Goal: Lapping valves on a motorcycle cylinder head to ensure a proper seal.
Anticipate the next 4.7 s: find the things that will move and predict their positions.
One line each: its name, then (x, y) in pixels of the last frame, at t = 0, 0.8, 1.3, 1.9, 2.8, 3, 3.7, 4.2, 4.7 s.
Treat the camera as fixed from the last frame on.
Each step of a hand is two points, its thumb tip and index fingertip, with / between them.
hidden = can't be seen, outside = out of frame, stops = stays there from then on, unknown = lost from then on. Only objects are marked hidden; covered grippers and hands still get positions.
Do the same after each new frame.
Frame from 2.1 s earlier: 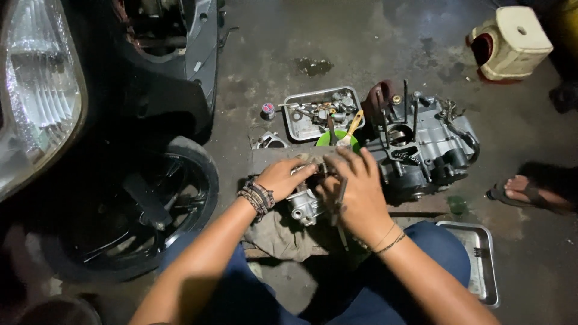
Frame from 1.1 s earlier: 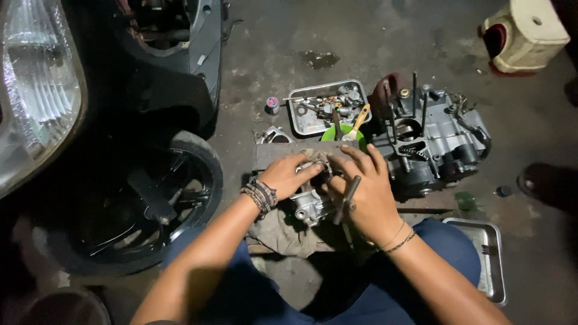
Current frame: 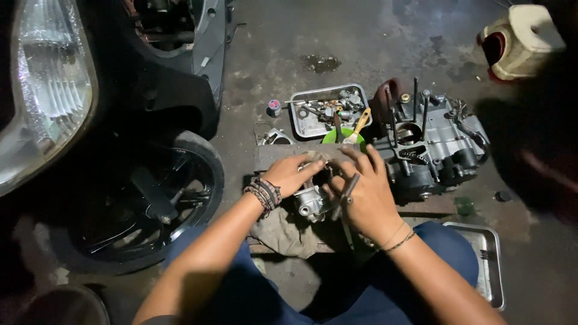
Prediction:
aluminium motorcycle cylinder head: (315, 192) (313, 193) (316, 193) (316, 188) (315, 188) (313, 189) (315, 199) (319, 182) (317, 170)
metal T-handle lapping tool: (346, 197) (352, 188) (352, 190) (352, 187) (343, 190) (340, 194) (353, 195) (351, 221) (352, 213)
left hand: (320, 161)/(311, 163) (320, 162)/(313, 166) (321, 160)/(313, 164) (318, 155)/(310, 163) (318, 156)/(311, 163) (320, 160)/(311, 163) (321, 182)/(312, 163) (304, 164)/(298, 160) (309, 174)/(292, 168)
right hand: (323, 186)/(337, 186) (321, 184)/(330, 183) (326, 181)/(340, 177) (324, 181)/(335, 179) (322, 179)/(334, 179) (320, 179)/(333, 180) (324, 189)/(333, 187) (328, 198)/(330, 192) (327, 200)/(336, 195)

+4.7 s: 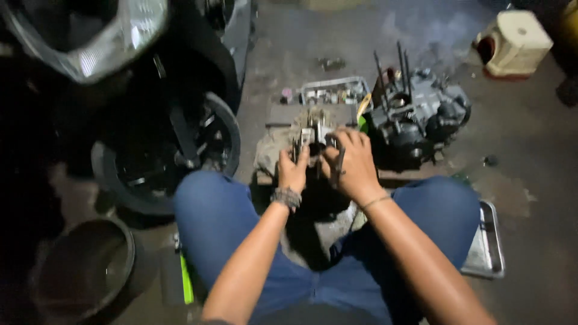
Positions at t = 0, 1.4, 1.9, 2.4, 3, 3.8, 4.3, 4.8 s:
aluminium motorcycle cylinder head: (313, 142) (315, 154) (314, 152) (315, 150) (316, 151) (317, 154) (317, 153) (312, 155)
metal T-handle lapping tool: (339, 168) (329, 174) (330, 165) (346, 170) (345, 177) (343, 178) (335, 177) (334, 177)
left hand: (307, 148)/(295, 150) (307, 158)/(302, 162) (306, 156)/(290, 157) (308, 154)/(290, 154) (309, 160)/(305, 158) (311, 161)/(310, 160) (313, 157)/(297, 155) (307, 167)/(305, 165)
right hand: (319, 158)/(326, 154) (313, 171)/(321, 165) (318, 164)/(322, 164) (319, 163)/(322, 159) (322, 169)/(322, 163) (318, 167)/(323, 163) (317, 166)/(325, 167) (312, 169)/(324, 169)

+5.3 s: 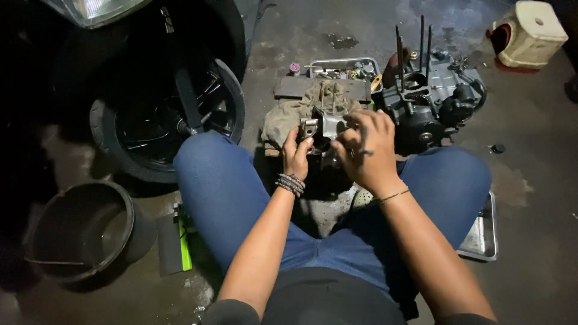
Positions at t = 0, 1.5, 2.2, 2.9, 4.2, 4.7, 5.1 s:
aluminium motorcycle cylinder head: (322, 129) (321, 119) stops
metal T-handle lapping tool: (363, 148) (354, 139) (354, 140) (354, 139) (351, 133) stops
left hand: (310, 138)/(307, 130) (313, 128)/(307, 130) (318, 126)/(297, 124) stops
right hand: (332, 143)/(343, 140) (327, 128)/(335, 130) (329, 127)/(335, 131) (328, 129)/(335, 130) (326, 128)/(335, 129) (325, 126)/(333, 128) (323, 124)/(332, 128)

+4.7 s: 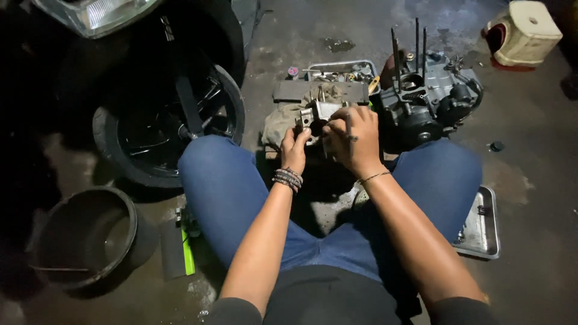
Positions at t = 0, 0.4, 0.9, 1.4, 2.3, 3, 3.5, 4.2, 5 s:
left hand: (314, 125)/(297, 125) (315, 123)/(292, 124) (309, 123)/(290, 124) (312, 124)/(294, 123) (310, 123)/(294, 124) (311, 127)/(308, 129) (310, 124)/(294, 125) (310, 129)/(308, 130) (309, 128)/(306, 129)

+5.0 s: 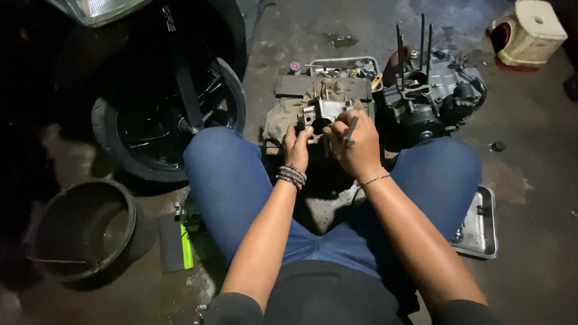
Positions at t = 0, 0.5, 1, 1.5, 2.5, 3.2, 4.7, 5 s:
metal T-handle lapping tool: (348, 137) (337, 139) (339, 138) (343, 132) (350, 153) (348, 148) stops

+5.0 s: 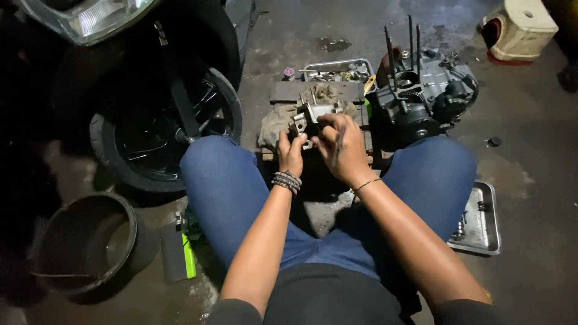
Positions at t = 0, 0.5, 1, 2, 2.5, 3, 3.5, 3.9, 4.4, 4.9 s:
aluminium motorcycle cylinder head: (312, 121) (311, 124) (312, 124) (309, 131) (302, 123) (343, 100) (334, 102) (317, 98) (307, 119) (306, 126)
metal T-handle lapping tool: (339, 146) (339, 147) (335, 154) (336, 171) (394, 175) (373, 92) (359, 82) (373, 95) (354, 122) (348, 128)
left hand: (306, 135)/(297, 133) (304, 142)/(299, 136) (295, 130)/(294, 134) (292, 136)/(285, 141) (295, 133)/(267, 133) (324, 129)/(324, 86) (314, 130)/(308, 91) (321, 139)/(293, 96) (280, 101)/(278, 112) (284, 103)/(263, 115)
right hand: (313, 137)/(324, 139) (314, 143)/(323, 141) (311, 141)/(321, 141) (315, 154)/(320, 154) (367, 141)/(355, 141) (388, 80)/(359, 77) (370, 76)/(345, 79) (362, 75)/(352, 71) (335, 97)/(331, 83) (329, 107)/(326, 96)

